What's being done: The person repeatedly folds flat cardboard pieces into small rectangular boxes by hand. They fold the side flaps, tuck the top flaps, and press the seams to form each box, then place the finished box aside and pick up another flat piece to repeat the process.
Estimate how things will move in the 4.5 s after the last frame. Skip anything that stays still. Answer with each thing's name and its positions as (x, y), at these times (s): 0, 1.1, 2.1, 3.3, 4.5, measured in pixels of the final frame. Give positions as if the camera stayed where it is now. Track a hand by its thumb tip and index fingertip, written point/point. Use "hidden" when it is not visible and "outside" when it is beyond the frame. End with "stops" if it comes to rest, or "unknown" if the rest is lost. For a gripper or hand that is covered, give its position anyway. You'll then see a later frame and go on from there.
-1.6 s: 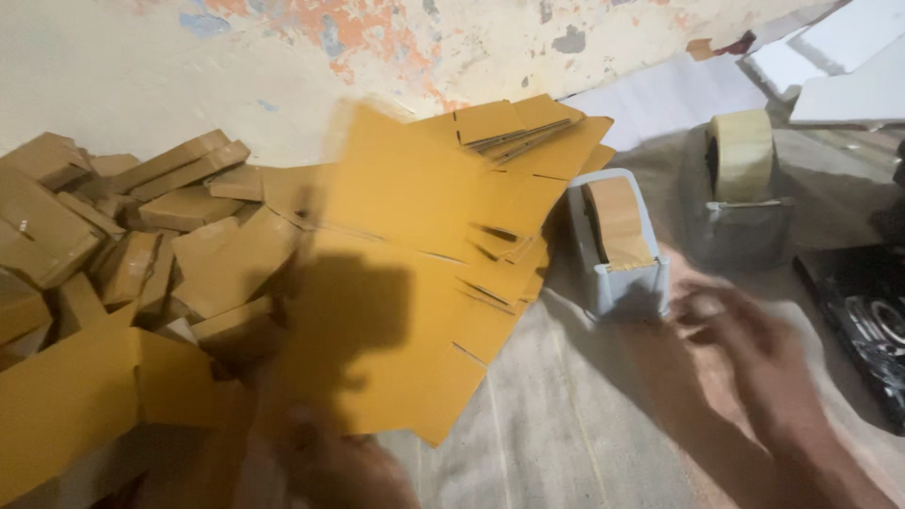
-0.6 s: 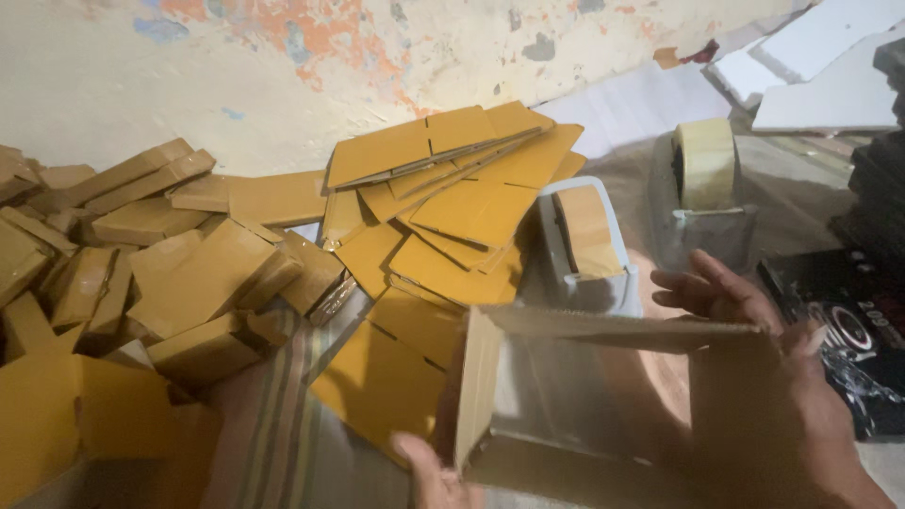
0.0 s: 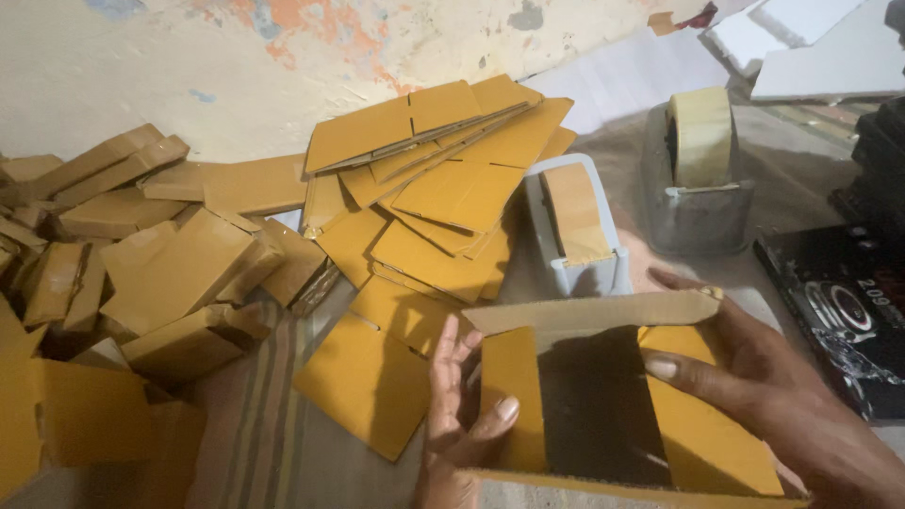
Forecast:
yellow-brown folding cardboard box: (608, 403) (634, 398) (636, 398) (629, 385) (652, 461)
left hand: (507, 405)/(453, 320) (513, 373)/(524, 330) (530, 385)/(543, 342) (524, 347)/(527, 306) (571, 469)/(566, 391)
right hand: (673, 337)/(673, 286) (769, 270)/(686, 332) (667, 372)/(657, 319) (627, 355)/(660, 273) (712, 469)/(683, 424)

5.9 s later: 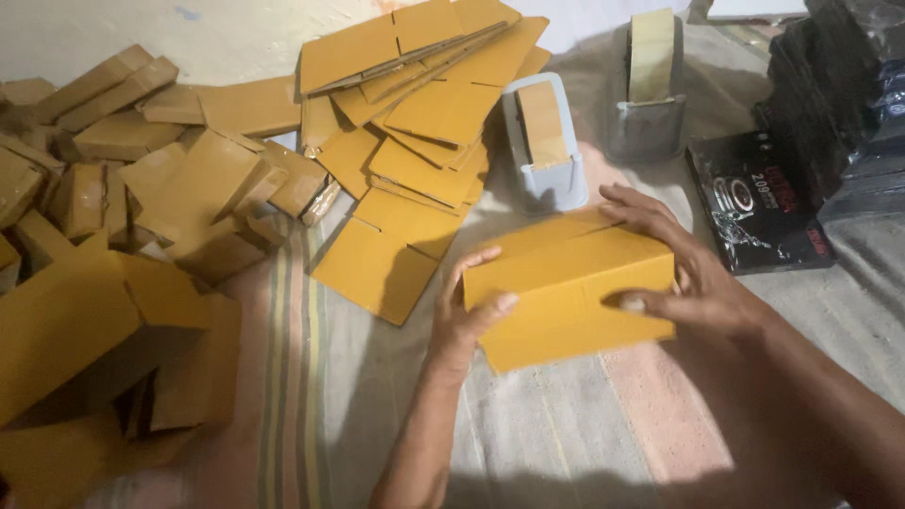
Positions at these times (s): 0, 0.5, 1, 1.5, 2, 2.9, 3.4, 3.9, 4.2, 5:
yellow-brown folding cardboard box: (568, 287) (578, 333) (546, 290) (544, 298) (551, 299) (560, 295) (563, 301) (547, 298) (543, 292) (550, 299)
left hand: (506, 302)/(494, 257) (445, 282)/(501, 290) (462, 242)/(459, 235) (501, 268)/(497, 245) (470, 307)/(470, 272) (477, 263)/(466, 238) (558, 276)/(531, 237) (558, 360)/(519, 278) (529, 329)/(505, 287) (534, 270)/(504, 266)
right hand: (628, 311)/(608, 217) (658, 262)/(616, 280) (598, 204)/(609, 241) (603, 268)/(583, 236) (623, 250)/(591, 250) (473, 334)/(464, 259) (571, 270)/(595, 225) (573, 357)/(585, 249) (580, 339)/(578, 264) (571, 258)/(592, 236)

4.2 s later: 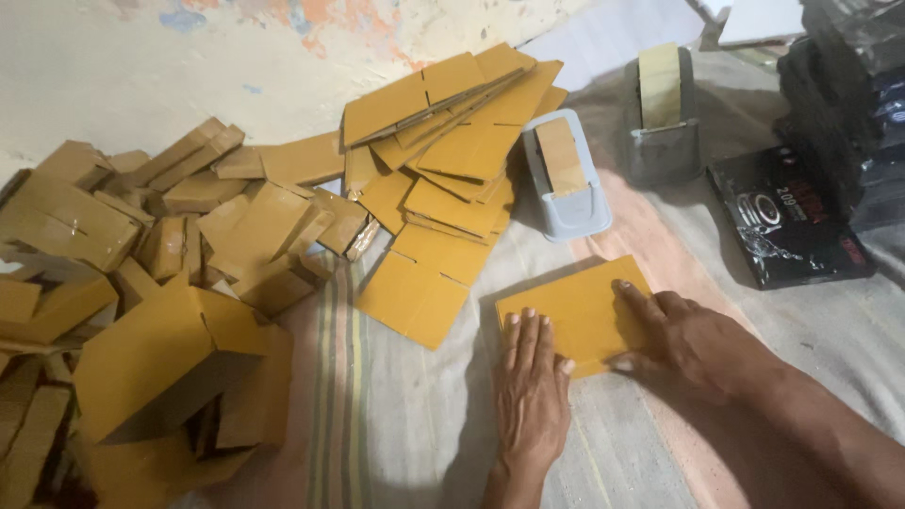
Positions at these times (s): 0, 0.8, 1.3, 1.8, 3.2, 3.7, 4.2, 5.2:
left hand: (569, 356)/(541, 314) (569, 297)/(540, 295) (554, 293)/(542, 291) (555, 286)/(543, 294) (559, 320)/(550, 295) (562, 297)/(522, 282) (555, 293)/(530, 285) (583, 329)/(537, 274)
right hand: (621, 365)/(613, 289) (607, 284)/(627, 261) (595, 286)/(628, 257) (576, 284)/(608, 253) (565, 348)/(562, 291) (577, 294)/(597, 246) (589, 286)/(602, 260) (585, 288)/(586, 246)

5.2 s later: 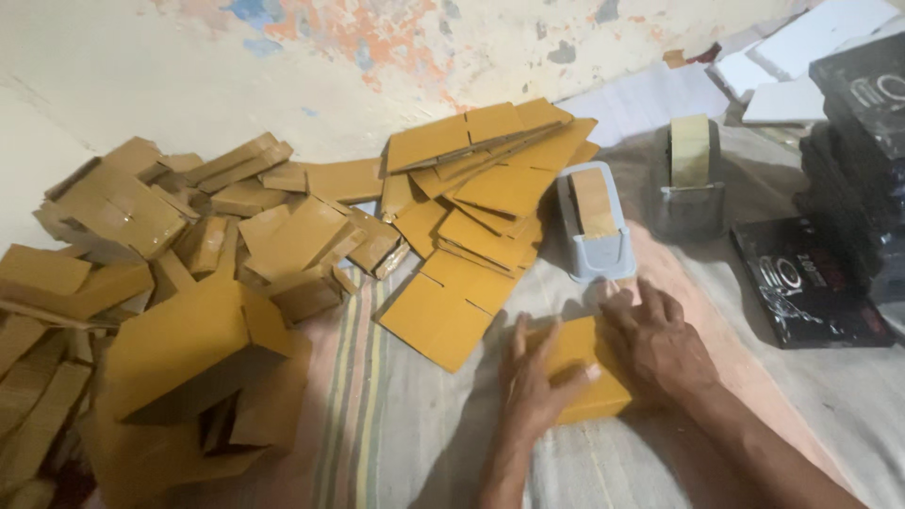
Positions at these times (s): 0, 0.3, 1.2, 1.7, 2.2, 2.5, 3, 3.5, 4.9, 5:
left hand: (596, 378)/(554, 318) (582, 430)/(562, 347) (538, 324)/(504, 330) (552, 319)/(508, 300) (519, 334)/(502, 348) (538, 321)/(496, 311) (557, 323)/(510, 330) (571, 339)/(522, 316) (284, 508)/(300, 493) (305, 473)/(322, 458)
right hand: (600, 338)/(604, 297) (625, 429)/(610, 330) (617, 324)/(635, 296) (612, 297)/(628, 273) (547, 344)/(558, 303) (598, 327)/(622, 284) (614, 355)/(637, 301) (638, 344)/(665, 293) (624, 351)/(627, 342) (627, 347)/(630, 339)

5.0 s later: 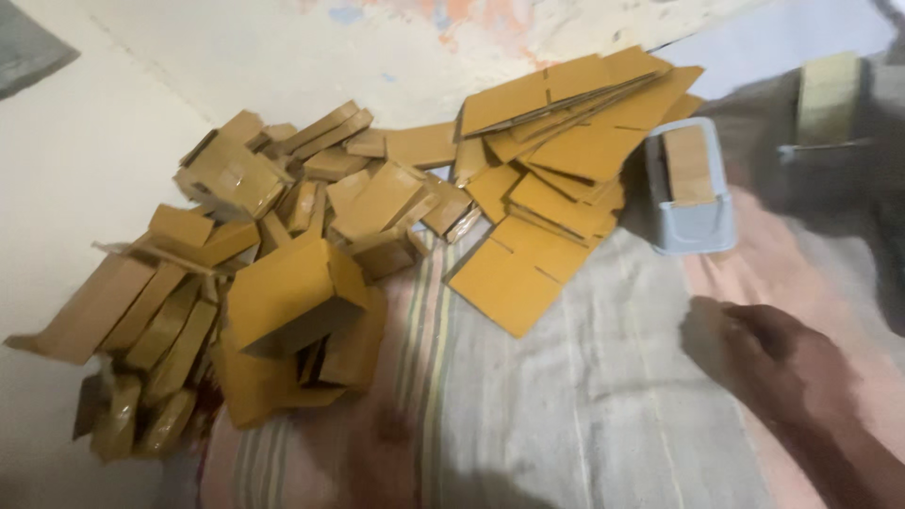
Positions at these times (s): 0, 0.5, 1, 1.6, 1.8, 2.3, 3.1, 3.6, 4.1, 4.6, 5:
yellow-brown folding cardboard box: (518, 271) (528, 281) (513, 362) (688, 340) (644, 331) (659, 309) (699, 298) (699, 301) (699, 304) (706, 315) (708, 322)
left hand: (389, 412)/(403, 401) (502, 305)/(508, 313) (380, 413)/(409, 418) (564, 312)/(615, 271) (512, 314)/(552, 271) (662, 396)/(579, 315) (587, 264)/(594, 236) (622, 282)/(601, 256) (627, 282)/(605, 250) (610, 283)/(622, 265) (585, 324)/(602, 261)
right hand: (731, 323)/(735, 315) (728, 316)/(726, 305) (731, 312)/(691, 291) (826, 294)/(763, 267) (817, 272)/(774, 249) (788, 244)/(717, 249) (794, 232)/(754, 224) (846, 231)/(792, 254) (752, 273)/(755, 245) (771, 246)/(735, 244) (814, 281)/(741, 249)

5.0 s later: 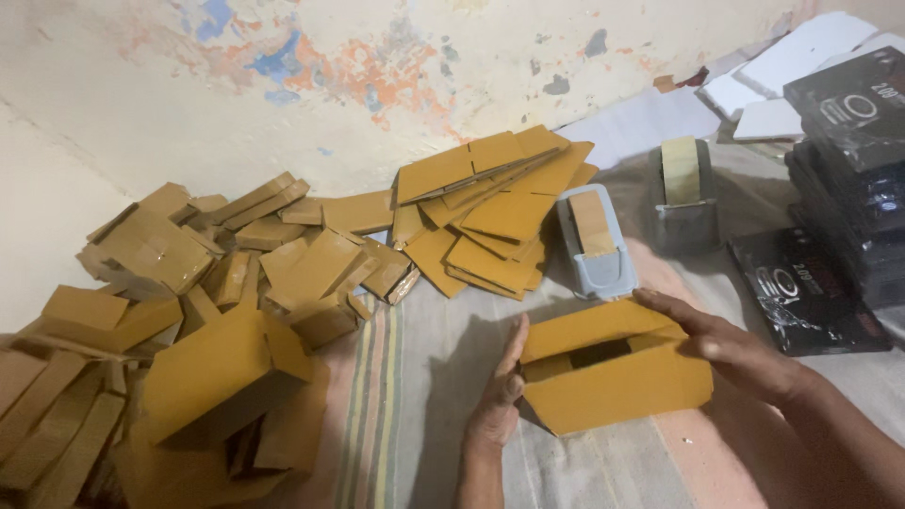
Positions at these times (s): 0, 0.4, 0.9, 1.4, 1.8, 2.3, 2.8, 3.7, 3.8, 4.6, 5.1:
yellow-brown folding cardboard box: (614, 365) (617, 368) (607, 365) (592, 369) (612, 368) (606, 373) (608, 369) (602, 371) (604, 363) (606, 367) (604, 372)
left hand: (515, 377)/(525, 316) (546, 355)/(526, 323) (596, 358)/(577, 327) (574, 369)/(535, 328) (542, 344)/(522, 326) (599, 310)/(585, 313) (598, 326)/(579, 320) (585, 367)/(562, 326) (580, 353)/(559, 321) (579, 363)/(544, 331) (578, 360)/(546, 330)
right hand: (689, 321)/(634, 297) (675, 326)/(634, 307) (627, 362)/(613, 306) (580, 362)/(595, 305) (547, 387)/(537, 333) (615, 332)/(626, 314) (608, 334)/(616, 323) (611, 358)/(610, 306) (598, 375)/(615, 308) (618, 348)/(642, 296) (601, 330)/(614, 292)

